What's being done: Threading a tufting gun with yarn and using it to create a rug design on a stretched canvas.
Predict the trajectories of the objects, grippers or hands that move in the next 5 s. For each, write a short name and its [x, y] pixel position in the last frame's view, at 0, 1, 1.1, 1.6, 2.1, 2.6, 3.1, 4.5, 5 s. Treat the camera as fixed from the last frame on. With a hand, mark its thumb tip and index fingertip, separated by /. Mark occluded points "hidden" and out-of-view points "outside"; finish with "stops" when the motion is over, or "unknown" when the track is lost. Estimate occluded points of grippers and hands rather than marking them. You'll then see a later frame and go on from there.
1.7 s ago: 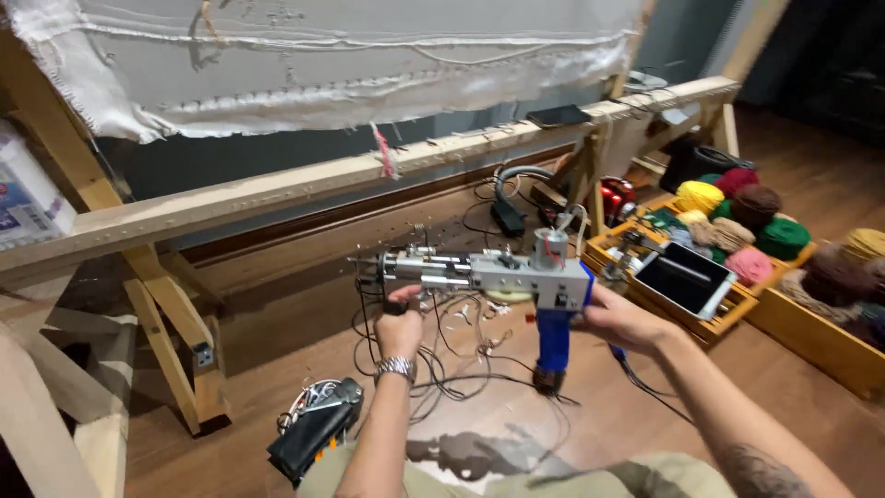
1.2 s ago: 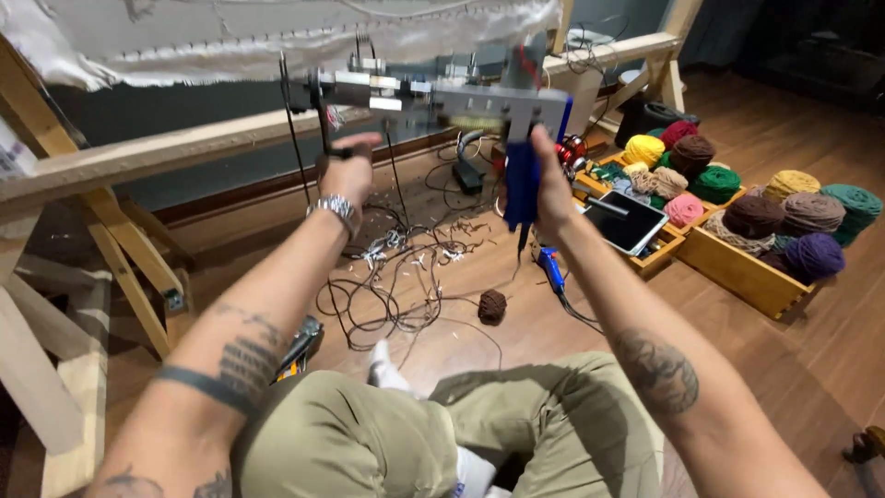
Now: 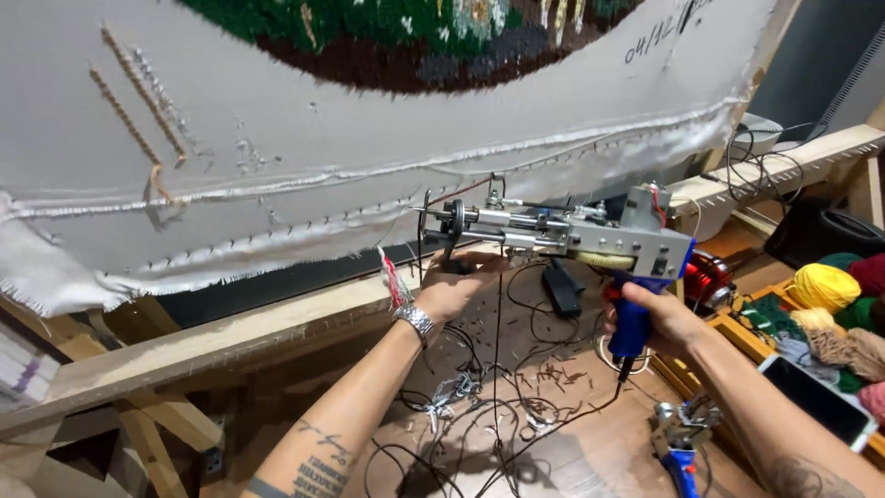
silver and blue tufting gun: [597, 243] outside outside hidden hidden outside outside outside outside
left hand: [497, 279]/[492, 269] outside outside outside outside outside outside outside outside
right hand: [621, 282]/[613, 297] outside outside unknown

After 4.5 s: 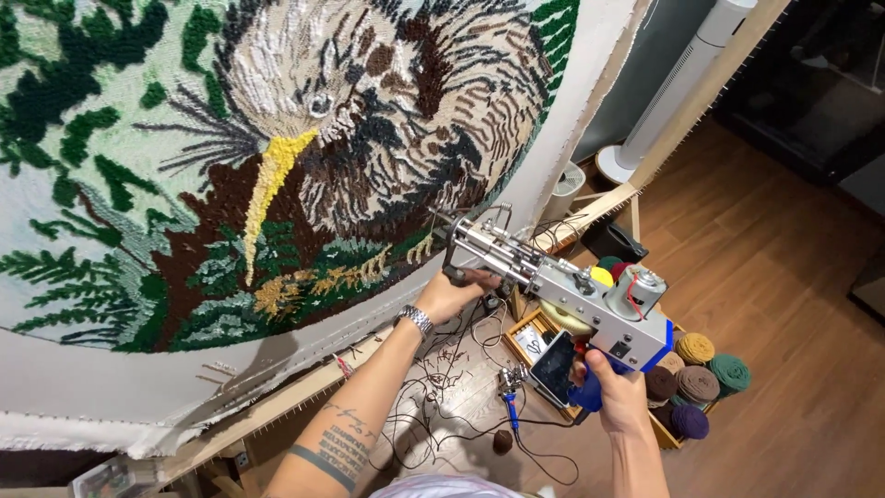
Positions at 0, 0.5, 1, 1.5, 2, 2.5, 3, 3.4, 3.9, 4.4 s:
silver and blue tufting gun: [577, 292] [640, 238] [649, 253] [601, 253] [572, 260] [566, 257] [541, 249] [535, 251] [535, 251] [545, 255]
left hand: [488, 286]/[492, 280] [556, 237]/[542, 233] [572, 265]/[575, 265] [543, 246]/[537, 243] [527, 241]/[520, 242] [522, 242]/[515, 244] [499, 224]/[488, 231] [496, 219]/[480, 228] [499, 217]/[475, 227] [504, 233]/[491, 226]
right hand: [590, 349]/[594, 333] [661, 297]/[664, 296] [670, 295]/[670, 294] [609, 289]/[615, 293] [579, 297]/[582, 291] [575, 297]/[582, 294] [547, 289]/[550, 288] [546, 307]/[533, 292] [553, 309]/[540, 292] [543, 288]/[562, 266]

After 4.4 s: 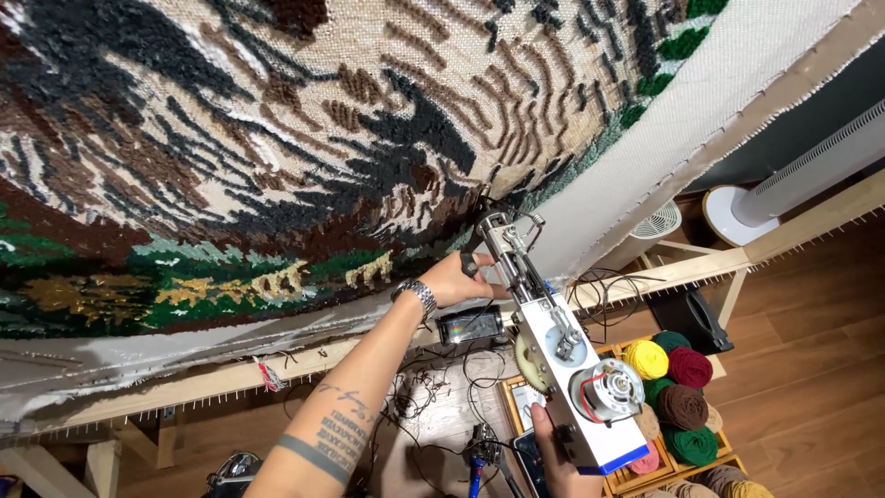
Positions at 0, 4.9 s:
silver and blue tufting gun: [557, 350] [440, 353]
left hand: [503, 291]/[497, 268] [289, 363]/[267, 379]
right hand: [531, 411]/[580, 378] [469, 457]/[516, 402]

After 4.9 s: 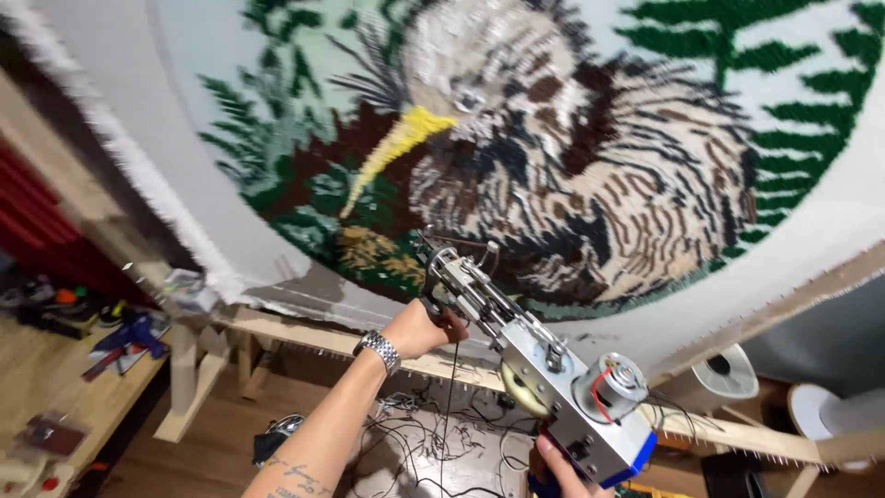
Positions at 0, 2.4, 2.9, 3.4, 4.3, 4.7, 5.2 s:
silver and blue tufting gun: [539, 367] [477, 388] [494, 403] [513, 404] [549, 443] [587, 439] [637, 418]
left hand: [441, 334]/[434, 334] [398, 377]/[398, 381] [425, 366]/[428, 359] [441, 373]/[452, 362] [485, 393]/[497, 381] [531, 379]/[537, 372] [592, 371]/[585, 369]

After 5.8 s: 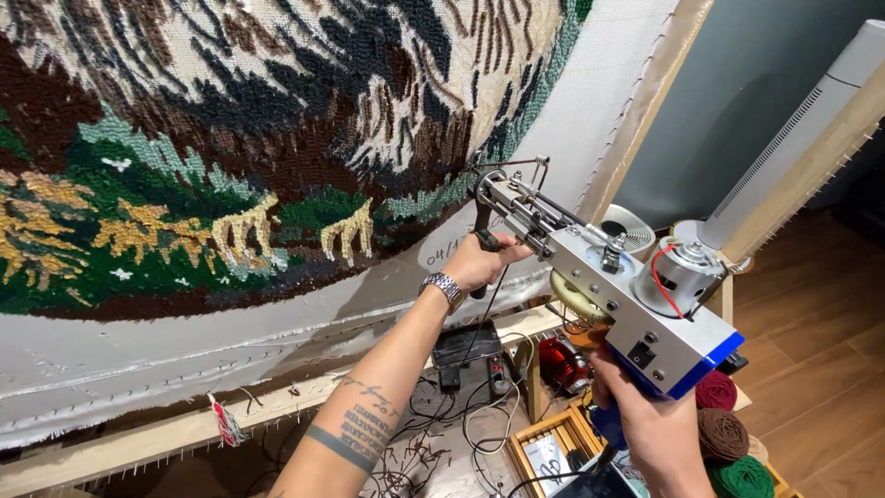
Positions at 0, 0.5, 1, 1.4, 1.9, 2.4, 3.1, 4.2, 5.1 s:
silver and blue tufting gun: [600, 277] [590, 277] [546, 252] [537, 256] [541, 252] [546, 248] [553, 243] [561, 244] [565, 233]
left hand: [531, 249]/[522, 259] [515, 257]/[516, 256] [486, 229]/[486, 224] [481, 227]/[429, 211] [483, 220]/[427, 203] [486, 217]/[432, 201] [488, 211]/[438, 220] [498, 209]/[438, 218] [497, 202]/[440, 212]
right hand: [595, 358]/[604, 357] [586, 351]/[593, 363] [531, 317]/[539, 320] [518, 321]/[528, 319] [523, 322]/[528, 321] [531, 325]/[539, 331] [536, 321]/[546, 328] [544, 324]/[564, 320] [555, 318]/[567, 330]

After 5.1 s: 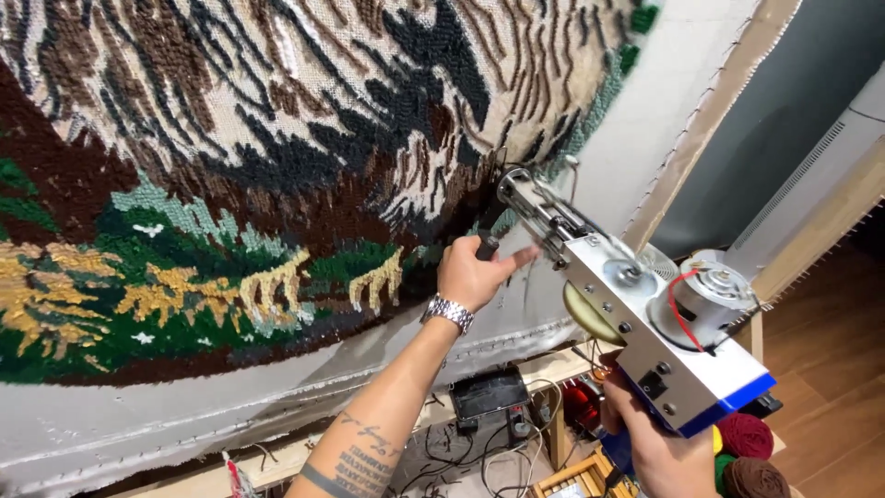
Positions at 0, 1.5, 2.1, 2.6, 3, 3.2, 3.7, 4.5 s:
silver and blue tufting gun: [613, 286] [741, 380] [716, 388] [659, 439] [600, 444] [563, 435] [516, 411] [511, 409]
left hand: [536, 252]/[473, 261] [607, 360]/[589, 356] [593, 363]/[581, 349] [554, 392]/[551, 385] [518, 401]/[491, 415] [475, 380]/[446, 403] [438, 359]/[419, 378] [414, 361]/[407, 375]
right hand: [608, 381]/[621, 395] [743, 491]/[754, 474] outside/[717, 469] outside outside outside [513, 487]/[522, 469] [509, 491]/[514, 492]

